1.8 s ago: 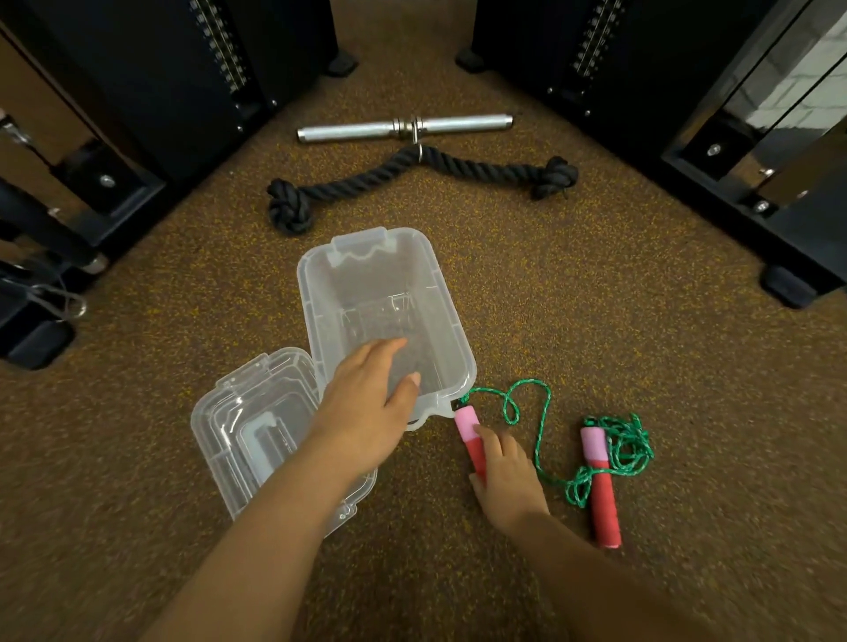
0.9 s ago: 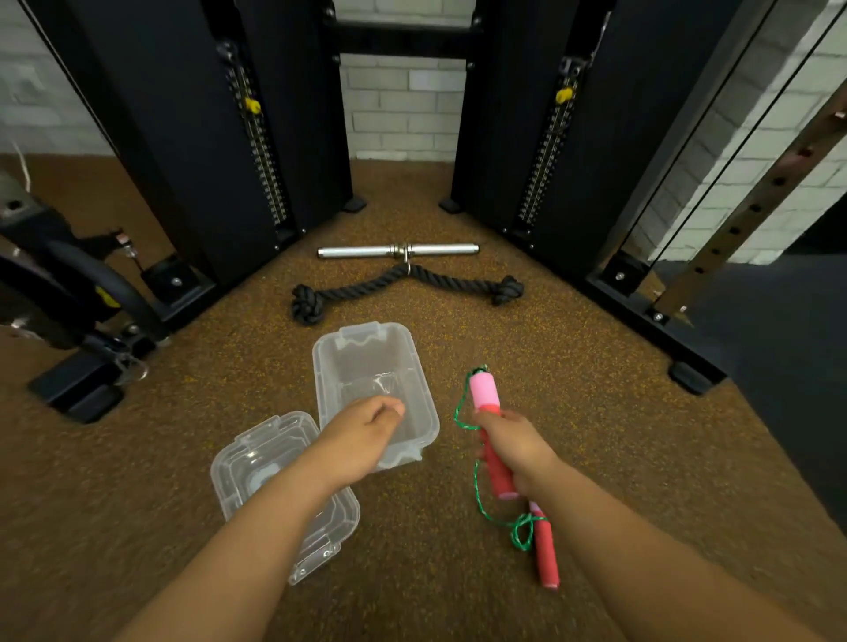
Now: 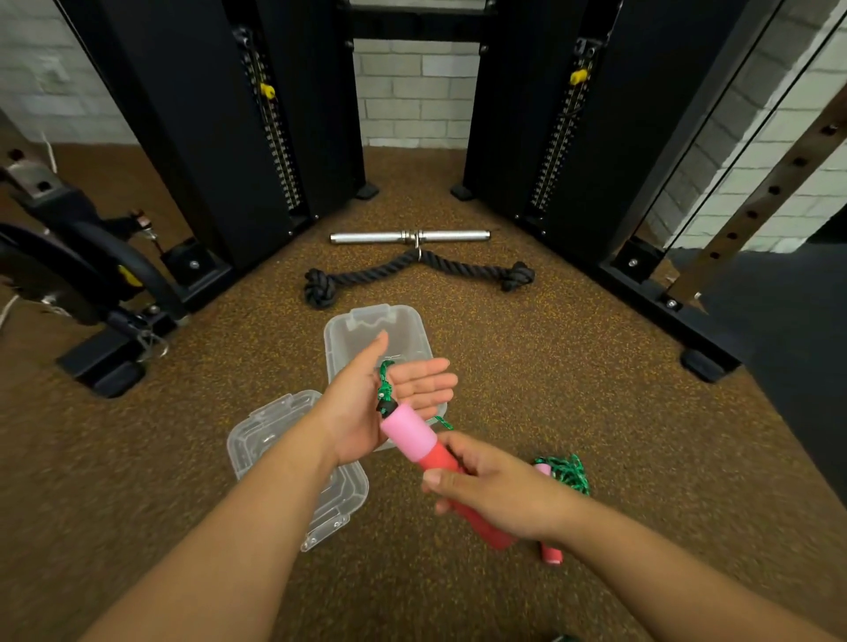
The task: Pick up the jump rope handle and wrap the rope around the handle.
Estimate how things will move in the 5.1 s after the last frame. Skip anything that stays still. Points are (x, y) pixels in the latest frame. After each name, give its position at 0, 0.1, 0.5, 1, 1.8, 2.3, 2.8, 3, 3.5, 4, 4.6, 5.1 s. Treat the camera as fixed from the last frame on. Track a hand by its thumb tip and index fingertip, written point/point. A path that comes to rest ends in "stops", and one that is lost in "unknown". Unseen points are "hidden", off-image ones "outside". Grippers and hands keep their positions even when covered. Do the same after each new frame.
green jump rope with red and pink handles: (437, 457) (435, 460) (433, 479) (411, 497) (404, 454) (362, 468) (388, 504) (390, 507) (368, 444) (356, 447) (345, 479) (335, 465)
left hand: (392, 335)/(451, 372) (405, 346)/(452, 369) (414, 351)/(462, 371) (443, 362)/(476, 393) (384, 337)/(430, 342) (358, 330)/(440, 397) (408, 349)/(487, 465) (444, 397)/(490, 454) (344, 326)/(387, 330) (303, 311)/(393, 343) (418, 374)/(406, 424) (394, 359)/(374, 404)
right hand: (423, 473)/(414, 461) (419, 480)/(414, 467) (420, 507)/(427, 492) (464, 447)/(446, 378) (426, 443)/(434, 453) (396, 414)/(401, 428) (426, 344)/(428, 376) (419, 355)/(421, 389) (420, 423)/(423, 446) (390, 445)/(404, 457) (436, 369)/(443, 405) (509, 344)/(496, 351)

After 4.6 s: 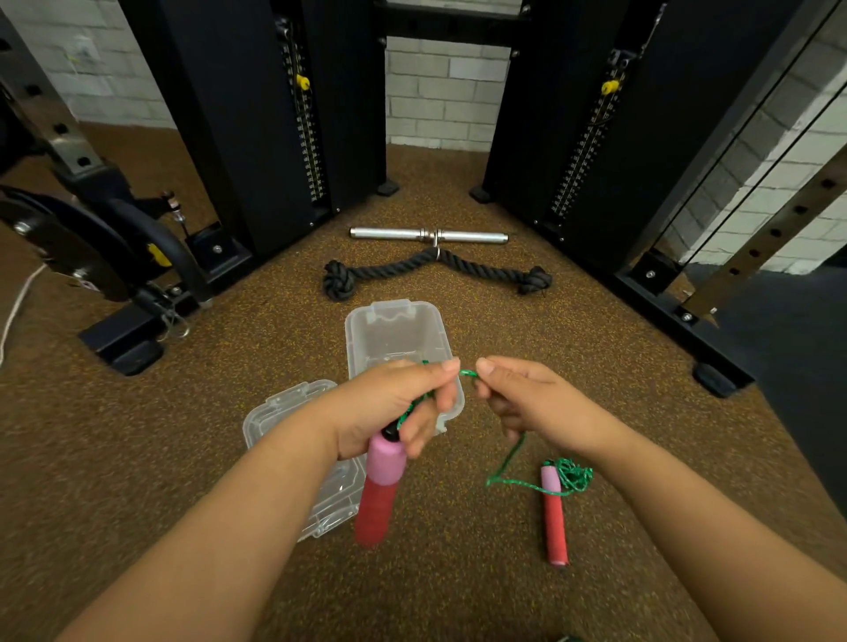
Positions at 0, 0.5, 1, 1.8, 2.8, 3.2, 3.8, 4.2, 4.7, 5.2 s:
green jump rope with red and pink handles: (388, 461) (376, 447) (377, 464) (437, 480) (420, 438) (426, 486) (385, 450) (383, 440) (373, 405) (372, 402)
left hand: (462, 364)/(450, 411) (438, 348)/(418, 390) (454, 371)/(430, 414) (478, 352)/(538, 459) (386, 317)/(447, 352) (476, 369)/(523, 452) (423, 355)/(442, 389) (402, 336)/(417, 366) (345, 301)/(396, 306) (328, 300)/(377, 304)
right hand: (475, 361)/(482, 396) (545, 342)/(533, 348) (576, 343)/(565, 368) (490, 365)/(482, 363) (446, 424)/(472, 443) (487, 358)/(491, 389) (516, 365)/(508, 395) (544, 350)/(538, 383) (492, 407)/(492, 417) (431, 454)/(447, 463)

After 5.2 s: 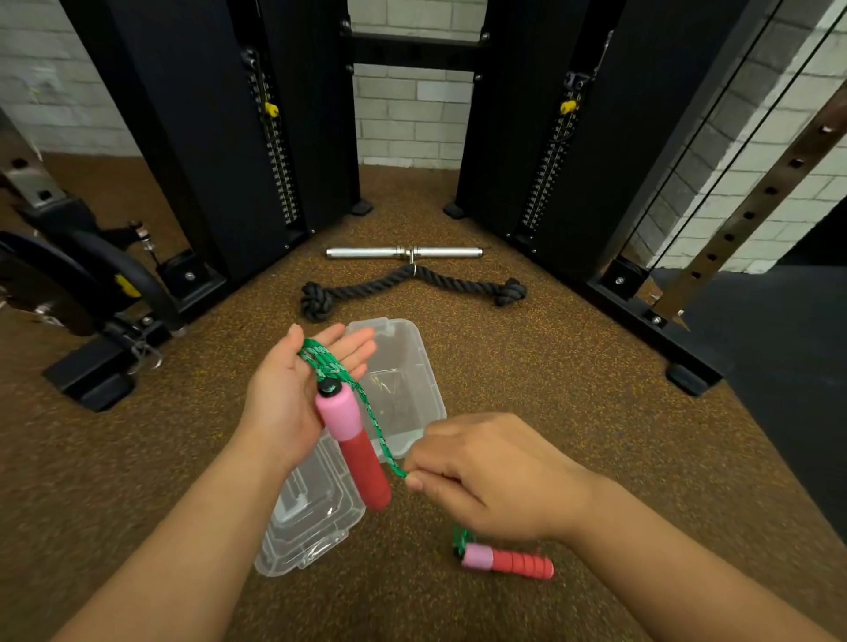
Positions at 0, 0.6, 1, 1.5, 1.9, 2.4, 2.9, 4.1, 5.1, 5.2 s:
green jump rope with red and pink handles: (348, 426) (401, 500) (407, 498) (407, 462) (393, 457) (390, 475) (398, 498) (345, 448) (403, 459) (402, 448)
left hand: (300, 325)/(351, 326) (465, 390)/(492, 473) (450, 377)/(462, 434) (397, 350)/(429, 344) (350, 334)/(414, 355) (373, 346)/(447, 401) (440, 380)/(483, 450) (344, 319)/(342, 362) (331, 321)/(455, 361) (321, 321)/(436, 346)
right hand: (407, 476)/(424, 484) (466, 367)/(470, 395) (446, 379)/(454, 415) (433, 430)/(434, 454) (422, 447)/(426, 471) (437, 408)/(440, 432) (443, 373)/(445, 399) (551, 341)/(553, 372) (452, 416)/(449, 441) (438, 434)/(443, 457)

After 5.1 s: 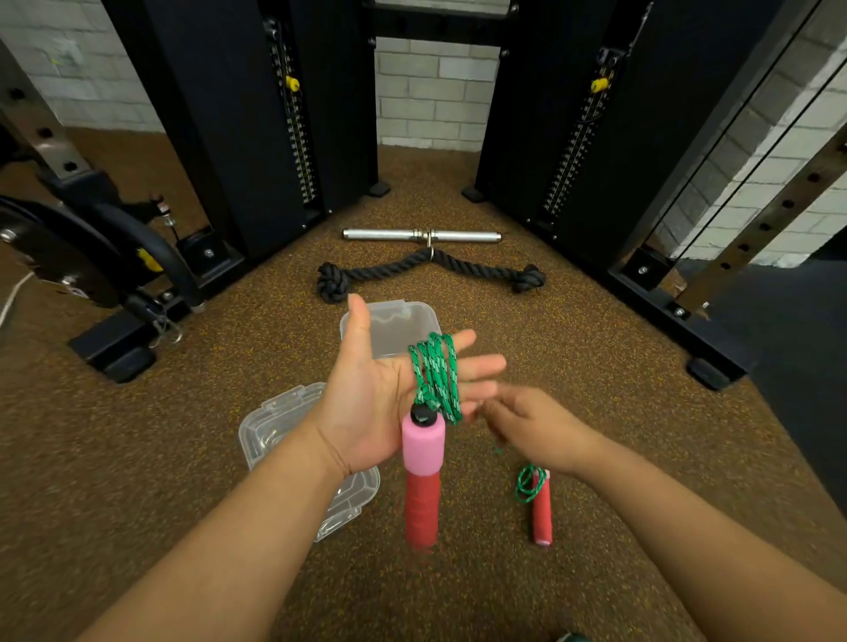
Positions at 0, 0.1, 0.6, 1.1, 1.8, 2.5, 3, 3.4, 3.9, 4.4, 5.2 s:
green jump rope with red and pink handles: (423, 439) (423, 428) (411, 433) (394, 457) (384, 421) (366, 397) (380, 405) (382, 453) (346, 407) (341, 407) (389, 449)
left hand: (357, 297)/(480, 342) (346, 297)/(460, 327) (392, 308)/(459, 348) (441, 343)/(460, 390) (379, 297)/(414, 325) (354, 306)/(367, 292) (371, 303)/(427, 325) (457, 368)/(470, 409) (361, 294)/(368, 332) (356, 295)/(364, 334) (444, 349)/(439, 390)
right hand: (472, 398)/(469, 424) (459, 416)/(462, 439) (463, 378)/(466, 407) (478, 347)/(477, 383) (504, 374)/(505, 399) (443, 411)/(449, 431) (432, 376)/(429, 402) (454, 335)/(460, 373) (497, 354)/(492, 392) (545, 330)/(524, 337) (449, 383)/(424, 390)

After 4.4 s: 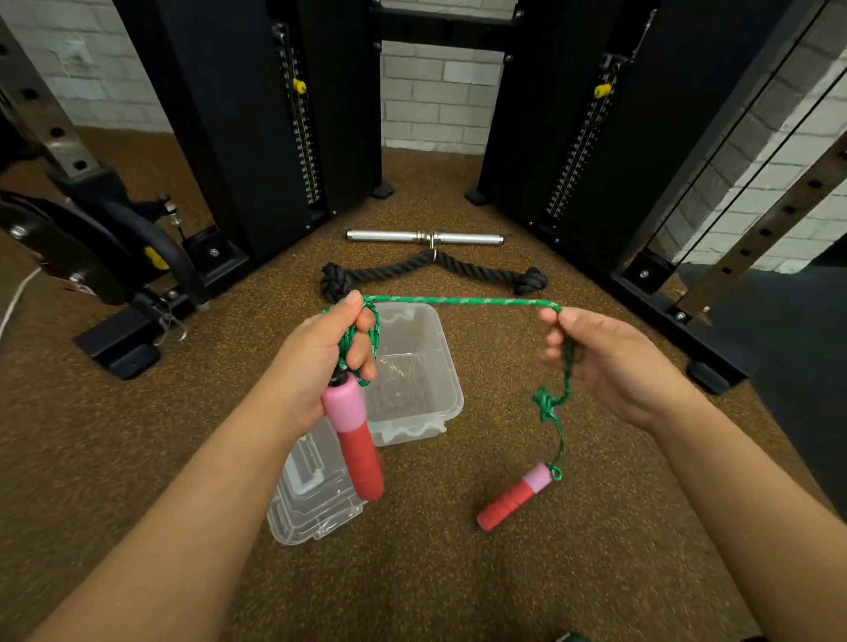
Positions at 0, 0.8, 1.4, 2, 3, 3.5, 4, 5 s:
green jump rope with red and pink handles: (347, 404) (394, 446) (396, 411) (411, 454) (348, 399) (351, 403) (337, 393) (399, 431)
left hand: (363, 294)/(371, 333) (450, 348)/(444, 388) (386, 308)/(444, 319) (476, 373)/(494, 403) (345, 285)/(360, 326) (354, 291)/(367, 332) (325, 286)/(345, 322) (430, 314)/(439, 364)
right hand: (548, 331)/(527, 337) (453, 382)/(429, 388) (433, 418)/(433, 436) (482, 332)/(479, 365) (519, 365)/(514, 331) (572, 306)/(569, 342) (561, 316)/(567, 304) (485, 364)/(478, 391)

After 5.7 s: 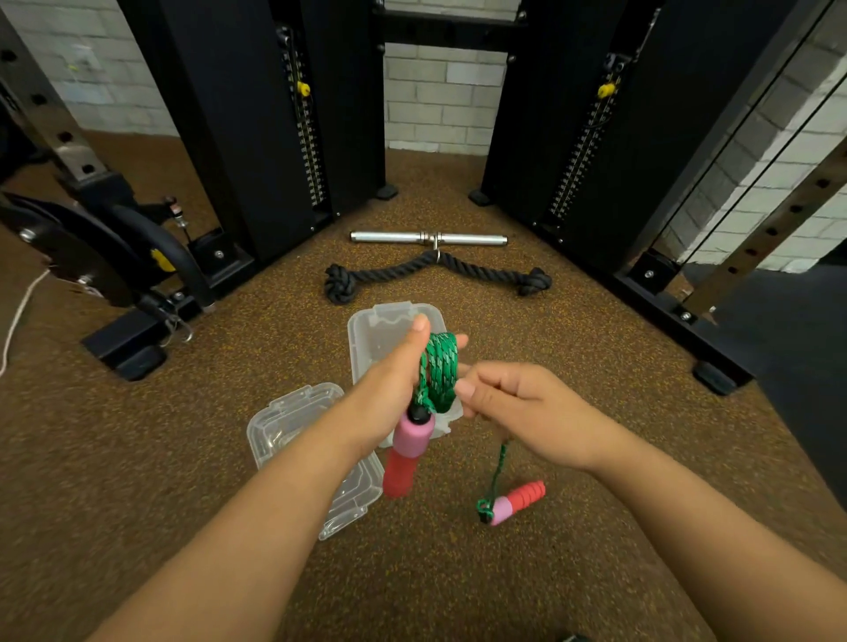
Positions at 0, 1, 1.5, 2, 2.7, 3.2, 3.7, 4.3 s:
green jump rope with red and pink handles: (417, 422) (394, 430) (390, 432) (384, 425) (366, 417) (366, 419) (377, 437) (382, 435)
left hand: (427, 315)/(479, 341) (447, 344)/(446, 377) (446, 346)/(443, 379) (437, 339)/(435, 373) (410, 324)/(410, 358) (411, 324)/(411, 357) (442, 355)/(434, 389) (448, 353)/(437, 387)
right hand: (451, 382)/(464, 419) (493, 339)/(481, 359) (497, 349)/(476, 338) (499, 337)/(487, 353) (514, 355)/(504, 341) (531, 362)/(534, 362) (488, 364)/(477, 391) (547, 328)/(544, 367)

